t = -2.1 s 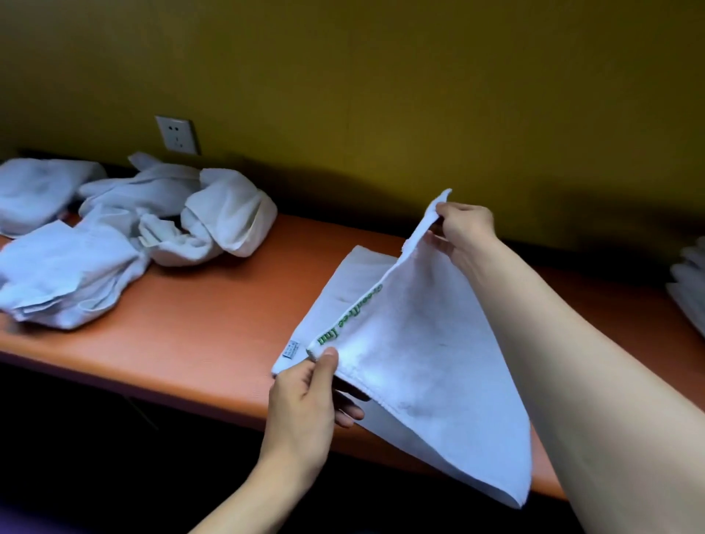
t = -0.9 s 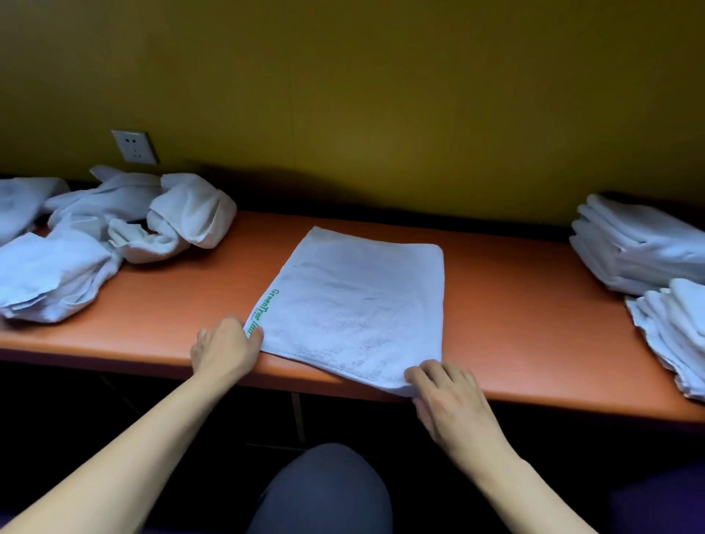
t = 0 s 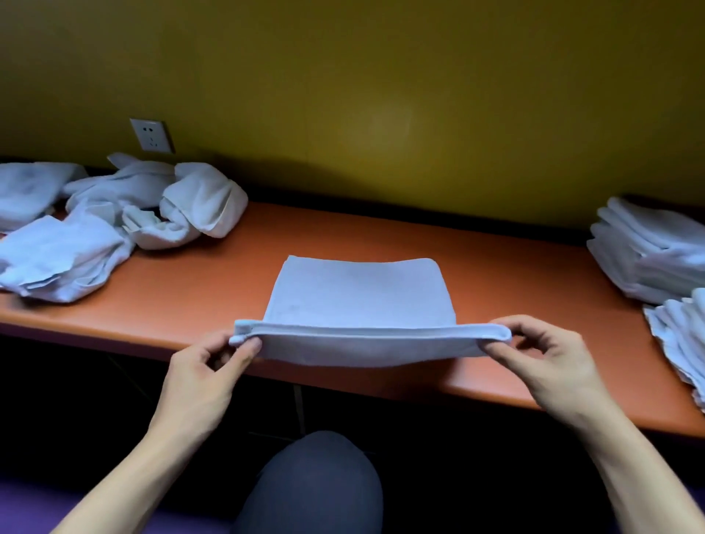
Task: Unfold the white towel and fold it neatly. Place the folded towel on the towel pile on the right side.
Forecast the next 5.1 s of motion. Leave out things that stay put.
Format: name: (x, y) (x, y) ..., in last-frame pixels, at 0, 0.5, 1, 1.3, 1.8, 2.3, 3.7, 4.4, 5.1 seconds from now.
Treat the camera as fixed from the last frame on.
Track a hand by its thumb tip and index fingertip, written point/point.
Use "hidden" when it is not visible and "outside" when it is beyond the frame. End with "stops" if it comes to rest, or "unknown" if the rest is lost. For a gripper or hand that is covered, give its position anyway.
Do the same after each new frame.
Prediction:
white towel with green lettering: (361, 319) (365, 298) (375, 306) (364, 302) (344, 300) (323, 282) (540, 306) outside outside
left hand: (261, 340)/(260, 346) (279, 240)/(268, 266) (307, 265)/(301, 254) (309, 317)/(316, 295) (312, 319)/(290, 286) (254, 277)/(271, 277) (584, 308)/(577, 260) outside outside
right hand: (484, 345)/(484, 334) (448, 245)/(446, 248) (446, 266)/(452, 263) (435, 297)/(449, 322) (380, 266)/(394, 284) (284, 275)/(284, 296) (653, 306)/(658, 295) outside outside

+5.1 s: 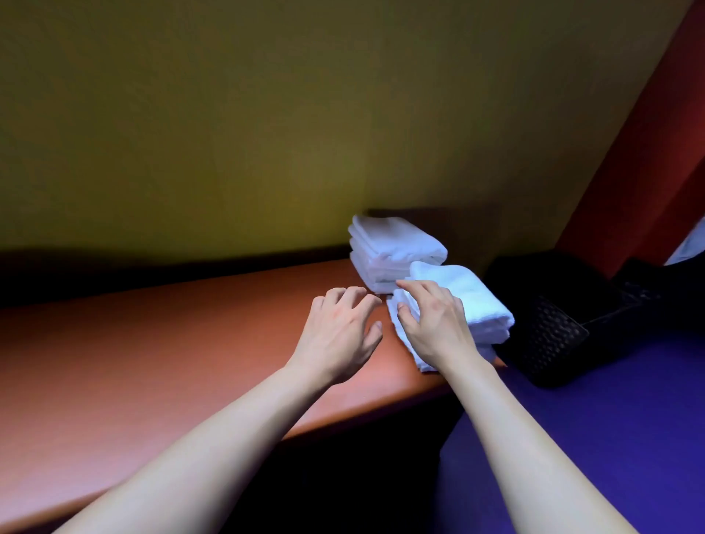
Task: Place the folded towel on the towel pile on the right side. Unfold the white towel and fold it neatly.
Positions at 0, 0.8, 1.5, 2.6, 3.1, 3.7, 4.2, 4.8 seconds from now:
white towel with yellowish stain: outside outside outside outside outside outside outside (106, 427)
left hand: (379, 323)/(375, 307) (37, 417)/(54, 395) outside outside outside outside unknown
right hand: (402, 305)/(401, 287) (112, 380)/(107, 350) outside (50, 351)/(67, 352) (163, 346)/(179, 340) (322, 304)/(316, 300) (379, 202)/(358, 166) (294, 275)/(284, 274)

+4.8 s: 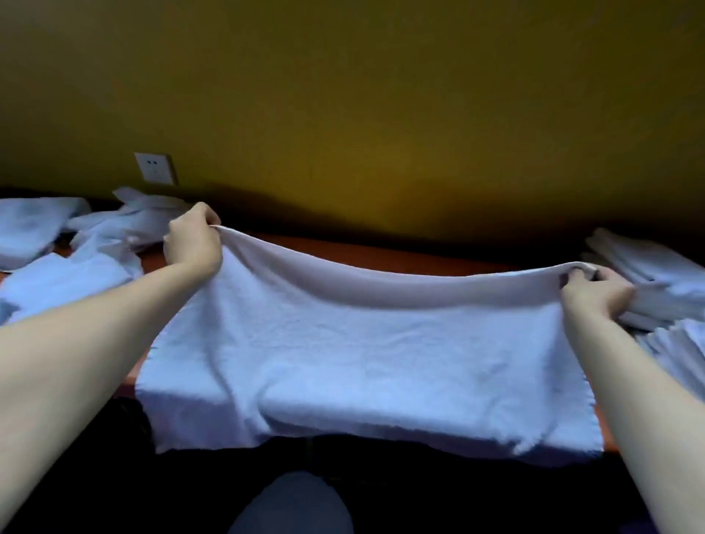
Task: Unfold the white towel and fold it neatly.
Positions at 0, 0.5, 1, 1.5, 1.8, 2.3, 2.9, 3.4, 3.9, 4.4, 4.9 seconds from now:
white towel with yellowish stain: (380, 358) (377, 345) (388, 353) (389, 343) (391, 341) (361, 334) (320, 329) (272, 344) (277, 342) (287, 340) (301, 368)
left hand: (200, 229)/(215, 223) (263, 242)/(259, 233) (338, 301)/(332, 280) (544, 436)/(558, 434) (569, 423)/(562, 423) (502, 319)/(488, 352) (278, 352)/(283, 352) (162, 383)/(187, 388) (163, 398)/(170, 426) (164, 391)/(145, 379) (182, 478)/(187, 430)
right hand: (581, 278)/(570, 274) (524, 269)/(531, 263) (495, 302)/(501, 285) (529, 308)/(535, 297) (520, 298)/(549, 299) (533, 273)/(527, 275) (355, 222)/(358, 201) (240, 233)/(255, 202) (371, 357)/(371, 353) (378, 419)/(387, 420) (425, 428)/(431, 391)

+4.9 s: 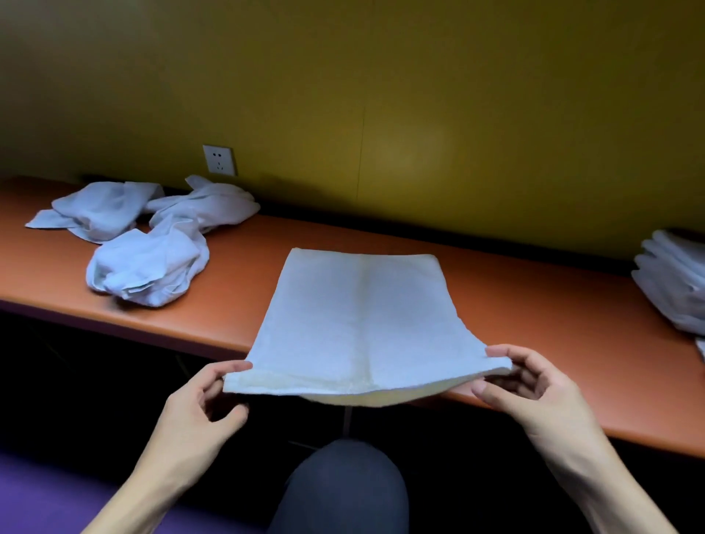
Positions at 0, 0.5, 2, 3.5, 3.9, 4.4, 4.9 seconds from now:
white towel with yellowish stain: (361, 328) (367, 333) (373, 305) (317, 298) (352, 320) (512, 332) outside
left hand: (253, 415)/(258, 375) (253, 328)/(252, 345) (324, 317)/(321, 297) (288, 326)/(269, 313) (334, 322)/(318, 301) (482, 331)/(478, 304) outside
right hand: (475, 392)/(482, 359) (495, 330)/(488, 332) (443, 312)/(455, 326) (340, 295)/(357, 294) (377, 312)/(385, 306) (549, 323)/(552, 316) outside

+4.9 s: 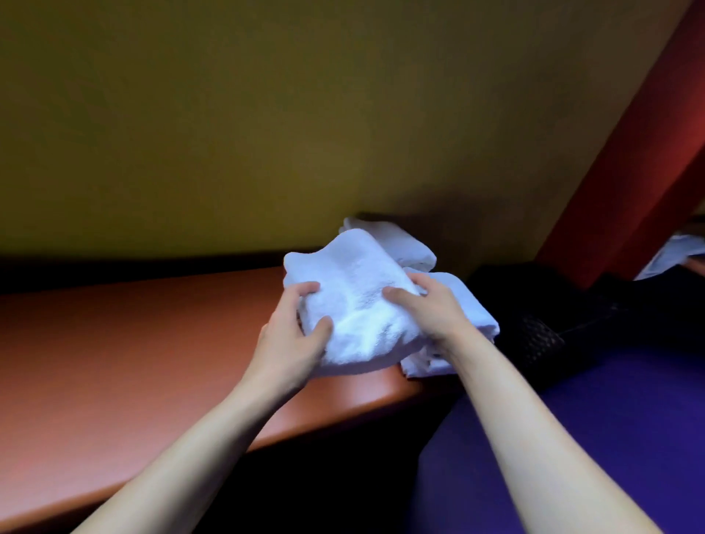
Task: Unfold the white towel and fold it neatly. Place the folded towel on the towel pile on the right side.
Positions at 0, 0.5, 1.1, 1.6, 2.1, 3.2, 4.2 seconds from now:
white towel with yellowish stain: (355, 303) (449, 302) (440, 300) stops
left hand: (328, 323)/(324, 289) (443, 319)/(431, 298) (440, 322)/(435, 303) (403, 326)/(394, 311) (207, 382)/(210, 362) outside outside
right hand: (382, 289)/(391, 282) (476, 297)/(477, 283) (450, 303)/(450, 291) (425, 312)/(423, 292) (271, 361)/(272, 328) outside outside

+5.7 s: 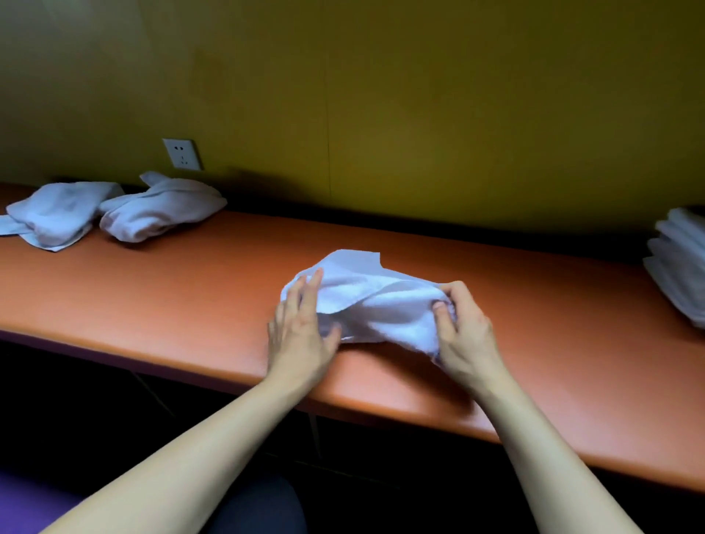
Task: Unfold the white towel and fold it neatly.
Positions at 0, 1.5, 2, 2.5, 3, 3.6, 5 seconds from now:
white towel with torn hole: (369, 303) (299, 461) (358, 347) (375, 330) (367, 328) (374, 328) (321, 313)
left hand: (334, 331)/(317, 273) (41, 192)/(51, 178) (232, 250)/(237, 244) (299, 252)/(284, 232) (404, 306)/(401, 286) (590, 435)/(580, 437) (230, 283)/(241, 290)
right hand: (437, 303)/(433, 302) outside (573, 276)/(565, 268) (518, 280)/(538, 259) (536, 302)/(542, 287) (559, 304)/(590, 314) (330, 195)/(325, 191)

